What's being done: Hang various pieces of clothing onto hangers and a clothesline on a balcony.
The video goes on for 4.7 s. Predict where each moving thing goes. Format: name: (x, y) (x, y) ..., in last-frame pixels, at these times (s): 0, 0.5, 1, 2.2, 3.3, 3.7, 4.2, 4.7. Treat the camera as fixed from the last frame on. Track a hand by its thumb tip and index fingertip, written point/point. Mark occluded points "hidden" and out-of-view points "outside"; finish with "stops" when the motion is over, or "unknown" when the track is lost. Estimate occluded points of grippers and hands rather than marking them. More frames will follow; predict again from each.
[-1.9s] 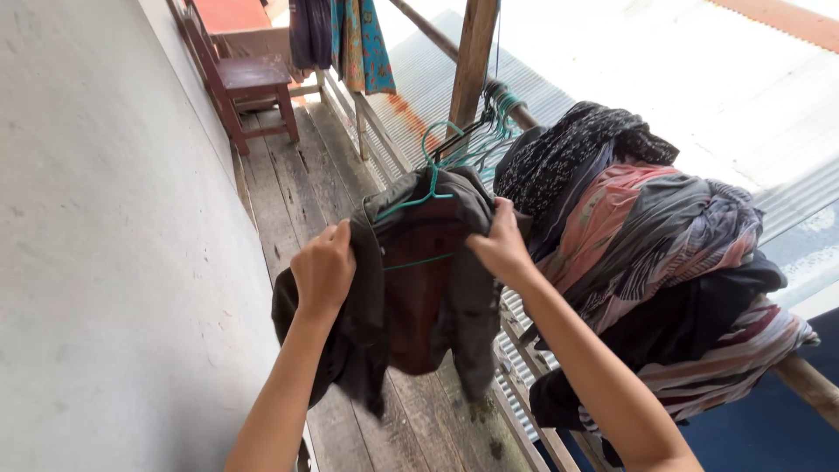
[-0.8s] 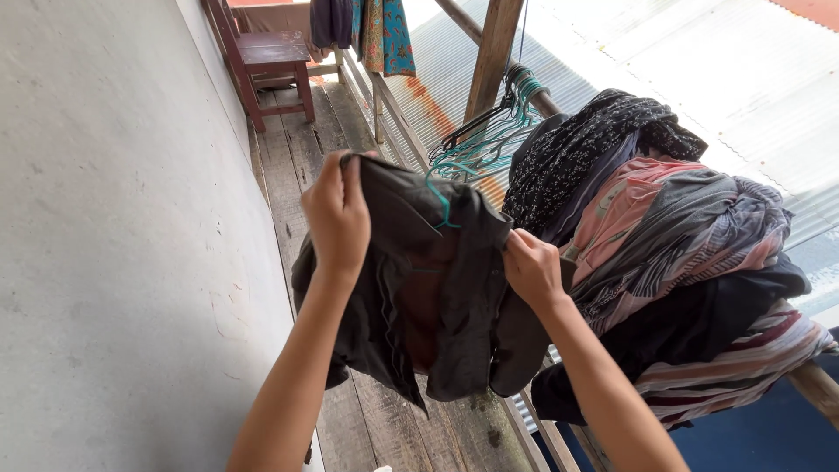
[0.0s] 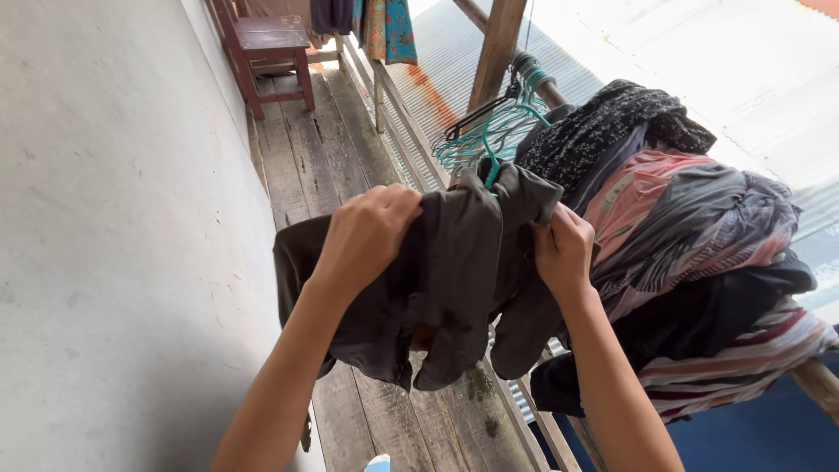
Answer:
dark olive jacket: (433, 275) (437, 281) (470, 286) (461, 263) (326, 123) (315, 79) (338, 77) (364, 65)
teal wire hanger: (490, 178) (454, 178) (528, 222) (513, 173) (311, 18) outside (344, 5) (387, 11)
left hand: (407, 207)/(408, 202) (386, 194)/(381, 195) (453, 228)/(448, 220) (408, 198)/(406, 178) (229, 48)/(228, 53) (231, 21)/(231, 30) (299, 25)/(296, 30) (332, 5)/(327, 10)
right hand: (538, 218)/(537, 214) (555, 238)/(565, 214) (595, 292)/(583, 248) (563, 199)/(561, 184) (426, 142)/(427, 129) (386, 96)/(385, 97) (361, 96)/(368, 97) (357, 135)/(368, 136)

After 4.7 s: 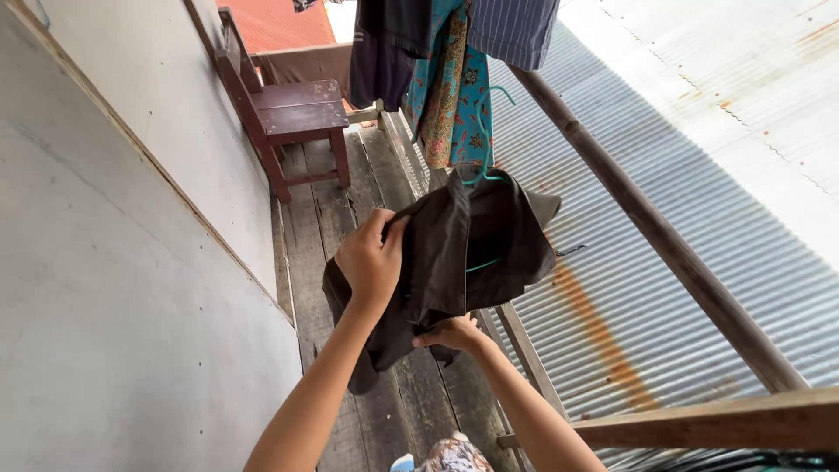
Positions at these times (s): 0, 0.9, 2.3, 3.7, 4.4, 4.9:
dark olive jacket: (439, 262) (472, 191) (460, 233) (491, 208) (485, 215) (480, 223)
teal wire hanger: (482, 174) (438, 120) (454, 161) (526, 129) (526, 136) (519, 134)
left hand: (400, 213)/(390, 221) (406, 168)/(405, 168) (418, 200)/(417, 197) (480, 161)/(475, 163) (442, 203)/(436, 193) (426, 244)/(419, 223)
right hand: (416, 344)/(429, 326) (524, 175)/(512, 171) (492, 227)/(488, 234) (526, 185)/(532, 170) (496, 217)/(499, 203) (462, 256)/(466, 233)

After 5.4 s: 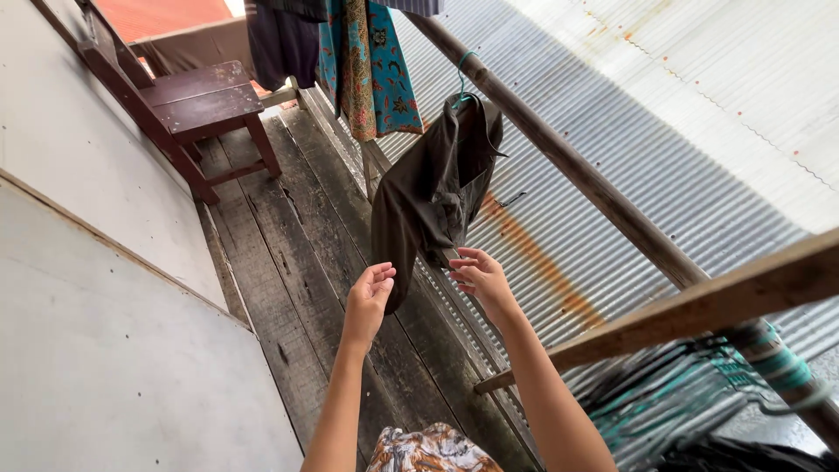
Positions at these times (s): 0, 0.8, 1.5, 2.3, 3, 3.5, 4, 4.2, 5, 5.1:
black floral garment: (747, 456) (747, 456) (747, 456) (825, 366) outside outside outside outside outside outside
left hand: (389, 279)/(391, 264) outside outside outside outside outside outside outside unknown
right hand: (461, 264)/(457, 249) outside outside outside outside outside outside outside outside outside

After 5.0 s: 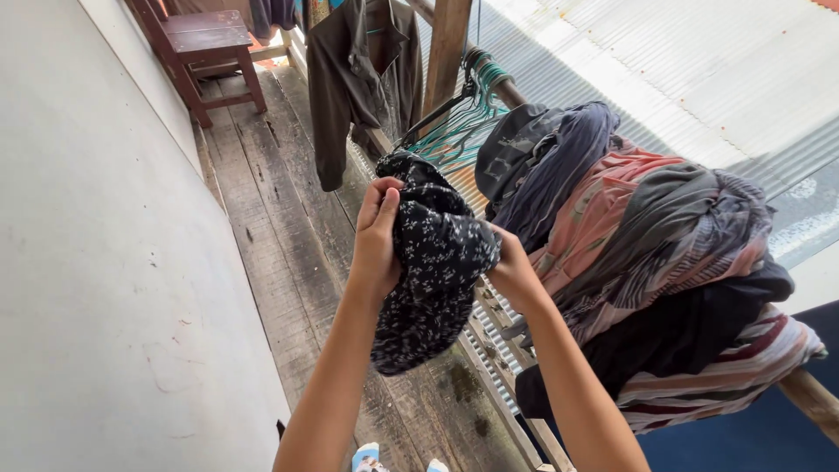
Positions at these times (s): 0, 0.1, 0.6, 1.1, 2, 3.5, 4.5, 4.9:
black floral garment: (430, 262) (437, 273) (420, 262) (377, 242) (404, 288) (385, 261) (371, 196) (368, 204)
left hand: (388, 187)/(398, 183) (396, 192)/(403, 179) (372, 214)/(384, 213) (348, 175)/(361, 160) (359, 212)/(381, 203) (380, 204)/(383, 190) (362, 150)/(360, 152) (367, 152)/(366, 156)
right hand: (457, 257)/(456, 224) (462, 239)/(454, 222) (476, 175)/(484, 165) (421, 281)/(417, 275) (447, 261)/(441, 238) (421, 194)/(414, 190) (431, 168)/(450, 159) (428, 152)/(432, 152)

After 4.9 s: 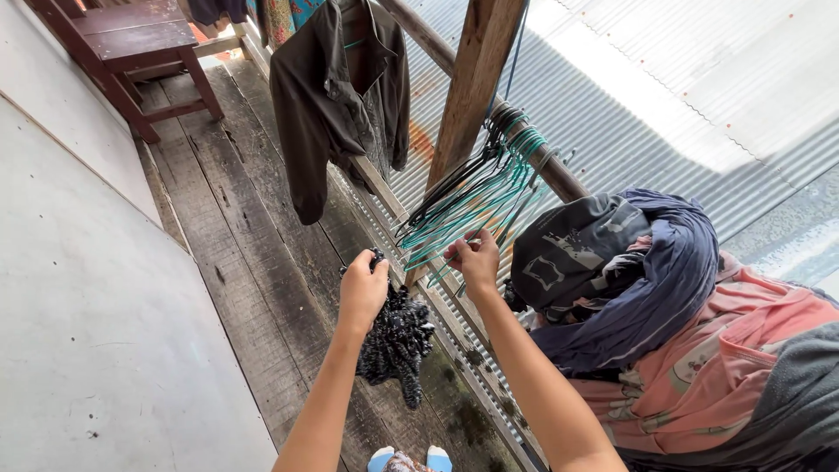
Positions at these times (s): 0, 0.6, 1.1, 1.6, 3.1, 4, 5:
black floral garment: (393, 334) (372, 348) (375, 453) outside outside outside outside
teal wire hanger: (505, 223) (477, 238) (467, 282) (555, 400) (422, 405) (347, 443) (413, 462)
left hand: (385, 261)/(381, 261) (361, 283)/(350, 275) (353, 361)/(342, 356) outside/(393, 468) outside outside outside
right hand: (458, 238)/(464, 236) (427, 279)/(435, 279) (368, 360)/(379, 358) (412, 443)/(421, 451) (545, 383)/(505, 392) (518, 394)/(501, 378) (479, 427)/(479, 403)

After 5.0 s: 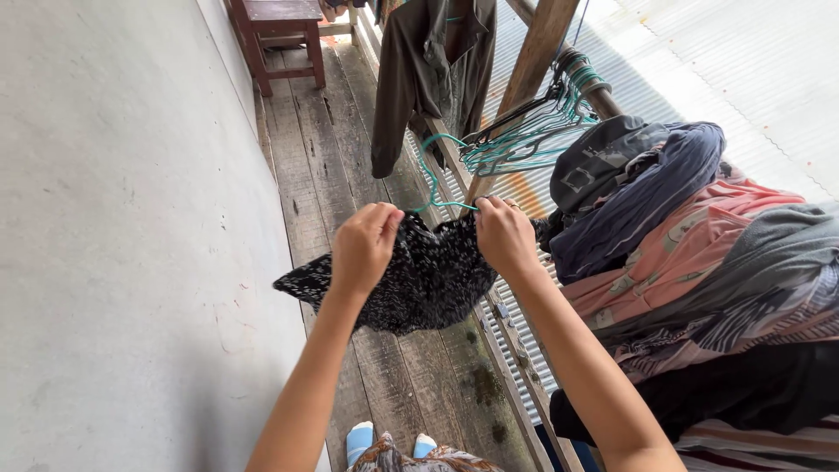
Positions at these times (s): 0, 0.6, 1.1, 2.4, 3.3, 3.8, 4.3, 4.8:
black floral garment: (419, 275) (431, 277) (437, 264) (351, 213) (359, 94) (399, 85) (441, 53) (446, 46)
teal wire hanger: (431, 203) (478, 171) (474, 169) (359, 128) (353, 20) (399, 32) (446, 16) (458, 18)
left hand: (403, 212)/(397, 220) (358, 223)/(354, 215) (332, 201)/(337, 192) (291, 152)/(289, 152) (299, 25)/(297, 29) (358, 33)/(360, 26) (406, 24)/(410, 22) (421, 20)/(424, 20)
right hand: (479, 216)/(483, 206) (516, 178)/(518, 181) (515, 174)/(514, 185) (446, 135)/(445, 137) (399, 117)/(411, 111) (444, 103)/(437, 103) (488, 50)/(481, 43) (467, 52)/(476, 64)

